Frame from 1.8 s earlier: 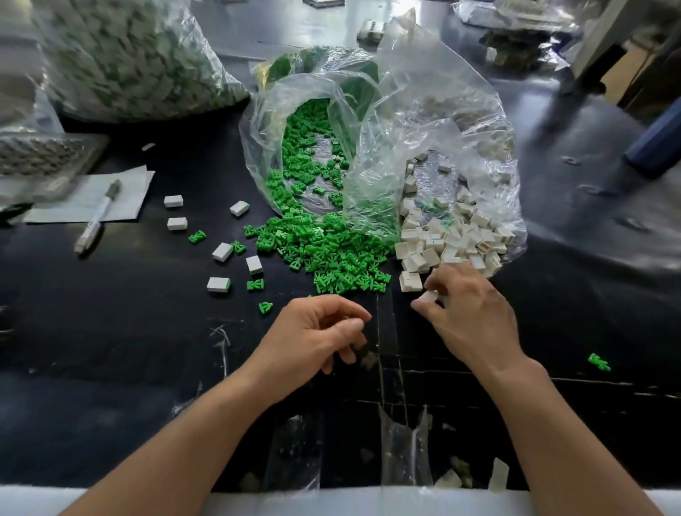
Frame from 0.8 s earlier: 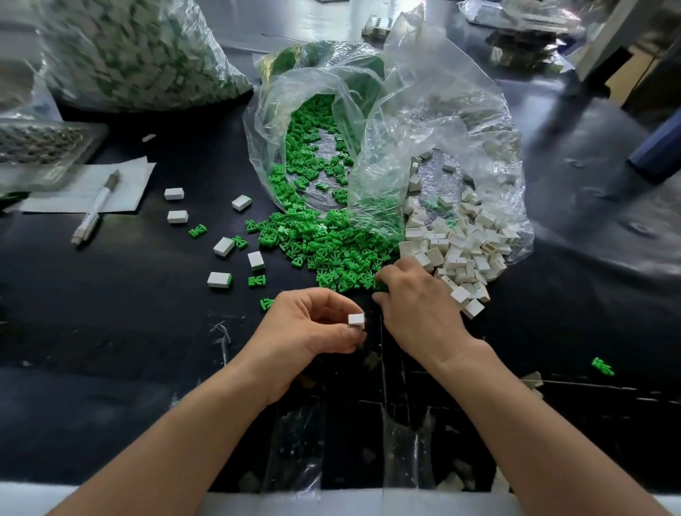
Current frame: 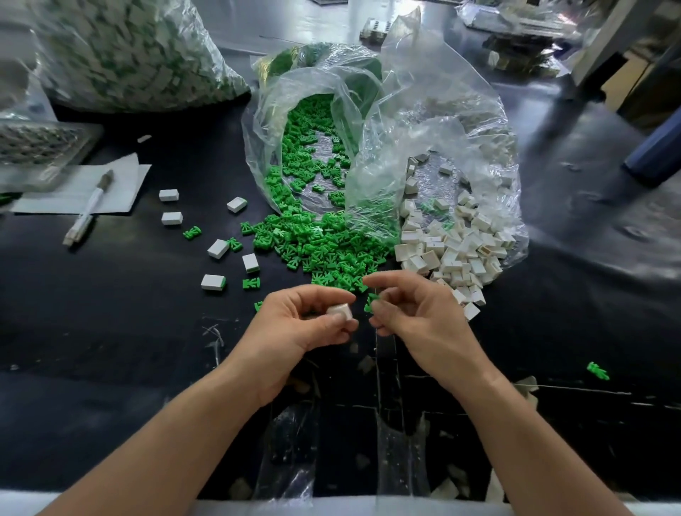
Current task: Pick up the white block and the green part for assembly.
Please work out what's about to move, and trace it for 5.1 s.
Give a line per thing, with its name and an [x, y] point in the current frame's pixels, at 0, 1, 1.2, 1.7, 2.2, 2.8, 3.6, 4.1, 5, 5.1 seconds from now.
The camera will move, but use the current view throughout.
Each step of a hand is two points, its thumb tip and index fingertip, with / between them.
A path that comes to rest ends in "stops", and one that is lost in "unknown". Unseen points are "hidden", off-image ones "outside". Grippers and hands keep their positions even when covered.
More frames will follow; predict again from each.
white rectangular block: [339, 313] [348, 315] [348, 315] [349, 323] [349, 321] [350, 328] [355, 321] [359, 313] [351, 322] [352, 322]
small green plastic insert: [371, 304] [362, 312] [360, 311] [362, 319] [363, 319] [363, 328] [364, 316] [364, 307] hidden hidden
left hand: [347, 319]/[357, 298] [359, 328]/[356, 310] [358, 324]/[358, 309] [363, 332]/[363, 331] [357, 330]/[361, 297] [362, 343]/[363, 283] [365, 328]/[359, 268] [372, 310]/[357, 263] [363, 325]/[359, 276] [357, 325]/[357, 275]
right hand: [364, 303]/[359, 287] [358, 312]/[352, 305] [357, 311]/[358, 323] [360, 314]/[369, 335] [363, 315]/[375, 333] [355, 326]/[369, 345] [359, 292]/[346, 331] [363, 289]/[342, 329] [348, 295]/[325, 328] [346, 296]/[331, 332]

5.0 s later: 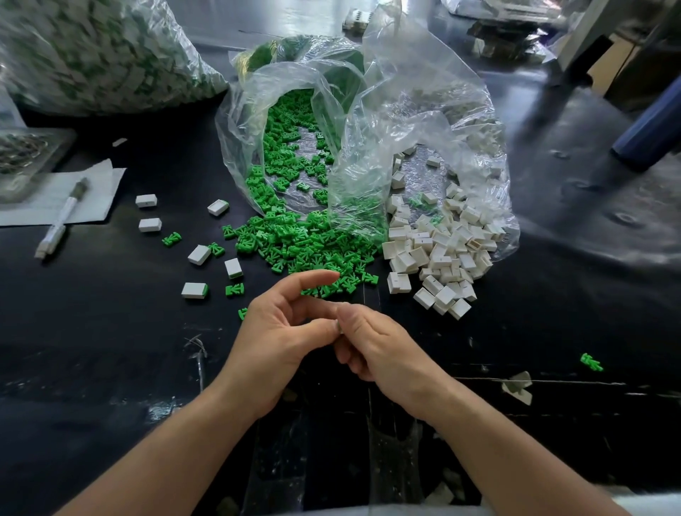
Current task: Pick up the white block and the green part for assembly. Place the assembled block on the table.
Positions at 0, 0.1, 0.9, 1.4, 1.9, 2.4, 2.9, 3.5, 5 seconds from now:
white rectangular block: [338, 326] [339, 326] [340, 328] [341, 329] [345, 336] [377, 426] stops
small green plastic insert: hidden hidden hidden [342, 322] [352, 325] [389, 437] stops
white rectangular block: [395, 283] [395, 283] [395, 283] [395, 283] [396, 282] [397, 281] [333, 311] [340, 315] [339, 299]
small green plastic insert: [369, 279] [369, 279] [369, 279] [369, 279] [369, 279] [369, 279] [369, 279] [365, 282] [356, 295]
left hand: [350, 329]/[344, 278] [343, 329]/[342, 277] [340, 332]/[345, 283] [347, 336]/[342, 275] [362, 345]/[347, 293] [344, 324]/[352, 308] [344, 324]/[341, 290] [349, 323]/[348, 306] [349, 308]/[346, 295]
right hand: [333, 299]/[312, 333] [331, 300]/[318, 336] [328, 302]/[328, 337] [342, 289]/[311, 340] [378, 267]/[374, 312] [386, 284]/[389, 256] [328, 329]/[328, 296] [368, 280]/[368, 268] [355, 291]/[358, 285]

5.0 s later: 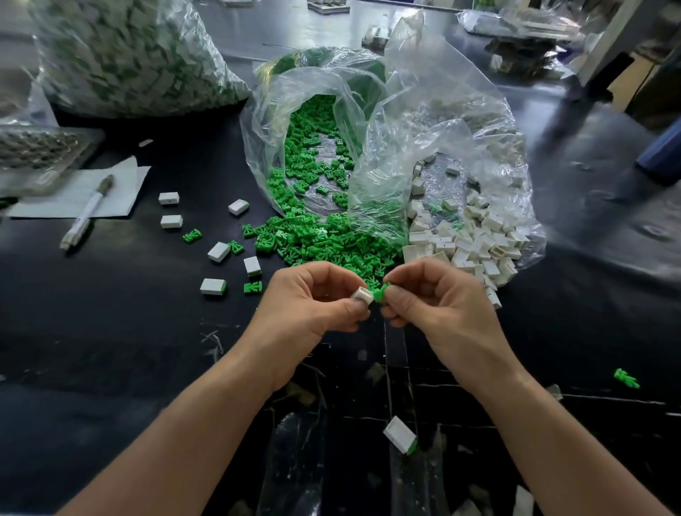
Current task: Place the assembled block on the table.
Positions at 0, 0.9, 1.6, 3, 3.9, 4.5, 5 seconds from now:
white rectangular block: [363, 297] [367, 308] [378, 304] [379, 317] [381, 319] [382, 320] [397, 372]
small green plastic insert: [380, 294] [375, 304] [390, 301] hidden hidden [380, 307] [407, 355]
left hand: [371, 308]/[369, 294] [378, 314]/[380, 305] [390, 316]/[387, 264] [374, 316]/[390, 272] [380, 325]/[392, 272] [390, 328]/[389, 270] [426, 378]/[416, 327]
right hand: [378, 291]/[381, 284] [373, 299]/[374, 321] [397, 273]/[377, 334] [380, 283]/[358, 337] [377, 286]/[338, 311] [387, 270]/[353, 338] [411, 281]/[407, 271]

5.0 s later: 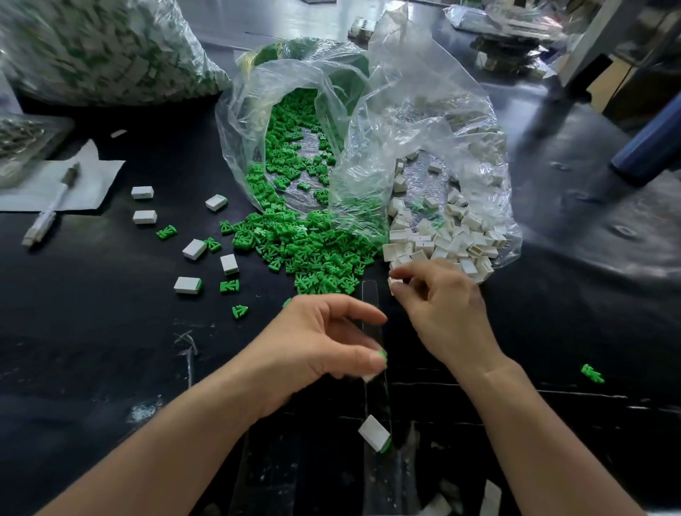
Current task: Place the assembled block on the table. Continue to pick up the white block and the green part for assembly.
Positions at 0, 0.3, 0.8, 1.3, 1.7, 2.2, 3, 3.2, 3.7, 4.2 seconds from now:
white rectangular block: [372, 371] [384, 413] stops
small green plastic insert: [382, 354] [392, 401] hidden hidden hidden hidden hidden hidden hidden hidden
white rectangular block: [395, 284] [396, 285] [351, 296] [342, 307] [347, 309] [343, 304] [345, 305] [347, 307] [346, 328] [358, 309]
left hand: [400, 378]/[392, 327] [380, 333]/[379, 315] [357, 301]/[349, 271] [349, 317]/[351, 276] [352, 322]/[356, 279] [352, 306]/[353, 275] [355, 306]/[351, 271] [355, 309]/[351, 274] [357, 331]/[365, 278] [367, 316]/[363, 265]
right hand: [390, 280]/[387, 269] [389, 286]/[386, 258] [343, 309]/[346, 283] [365, 291]/[350, 263] [350, 303]/[345, 284] [367, 290]/[359, 283] [354, 296]/[349, 303] [353, 297]/[358, 323] [351, 322]/[365, 338] [369, 269]/[339, 334]

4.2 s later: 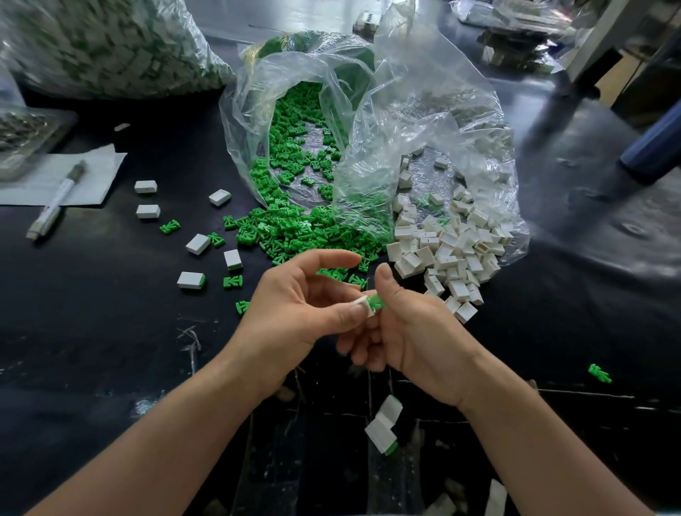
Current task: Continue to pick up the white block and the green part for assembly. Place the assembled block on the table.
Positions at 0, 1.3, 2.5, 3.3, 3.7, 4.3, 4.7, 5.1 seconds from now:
white rectangular block: [364, 305] [360, 295] hidden [366, 316] [375, 393] stops
small green plastic insert: [375, 303] [368, 293] hidden [375, 304] [371, 379] stops
white rectangular block: [409, 265] [409, 265] [409, 265] [409, 265] [408, 263] [388, 268] [341, 291] [343, 296]
left hand: [372, 314]/[369, 262] [371, 303]/[363, 251] [360, 311]/[370, 269] [372, 310]/[371, 270] [393, 331]/[397, 304] [358, 290]/[351, 264] [344, 297]/[347, 267] [355, 309]/[352, 290]
right hand: [375, 265]/[344, 331] [371, 268]/[305, 313] [359, 282]/[317, 296] [378, 259]/[380, 314] [406, 264]/[411, 234] [390, 275]/[384, 259] [352, 293]/[350, 273] [356, 290]/[354, 279]

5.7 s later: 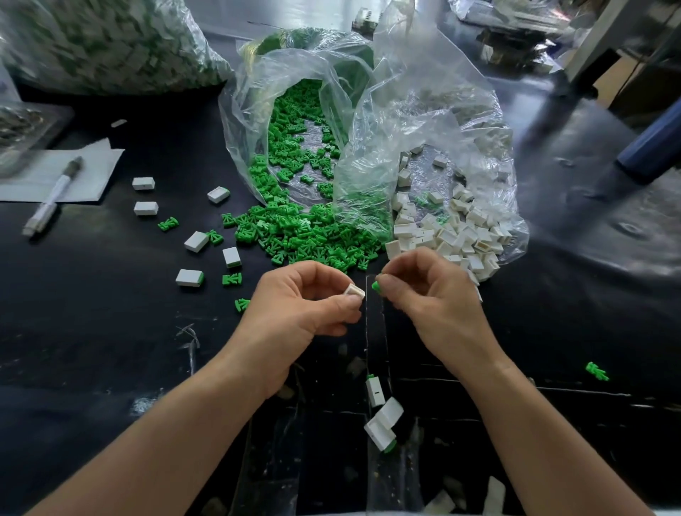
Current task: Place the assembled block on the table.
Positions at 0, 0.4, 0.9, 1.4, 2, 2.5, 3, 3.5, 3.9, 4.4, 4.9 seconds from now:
white rectangular block: [354, 293] [355, 292] [352, 298] [353, 299] [354, 318] [360, 305] [360, 296] [364, 292] [360, 303] [362, 307] hidden
small green plastic insert: [377, 286] [367, 286] [360, 296] [362, 297] [361, 317] [365, 306] [369, 293] [371, 291] [361, 297] hidden hidden
left hand: [366, 302]/[357, 293] [366, 298]/[360, 292] [364, 302]/[358, 283] [363, 304]/[359, 273] [364, 323]/[374, 269] [375, 315]/[371, 253] [371, 305]/[368, 255] [370, 296]/[369, 251] [360, 298]/[368, 258] [364, 303]/[370, 259] [359, 308]/[368, 259]
right hand: [373, 277]/[379, 275] [365, 279]/[365, 272] [358, 291]/[356, 286] [361, 286]/[373, 314] [362, 309]/[377, 327] [364, 292]/[378, 321] [373, 267]/[345, 316] [372, 268]/[338, 309] [364, 276]/[344, 319] [362, 281]/[320, 311] [359, 281]/[313, 286]

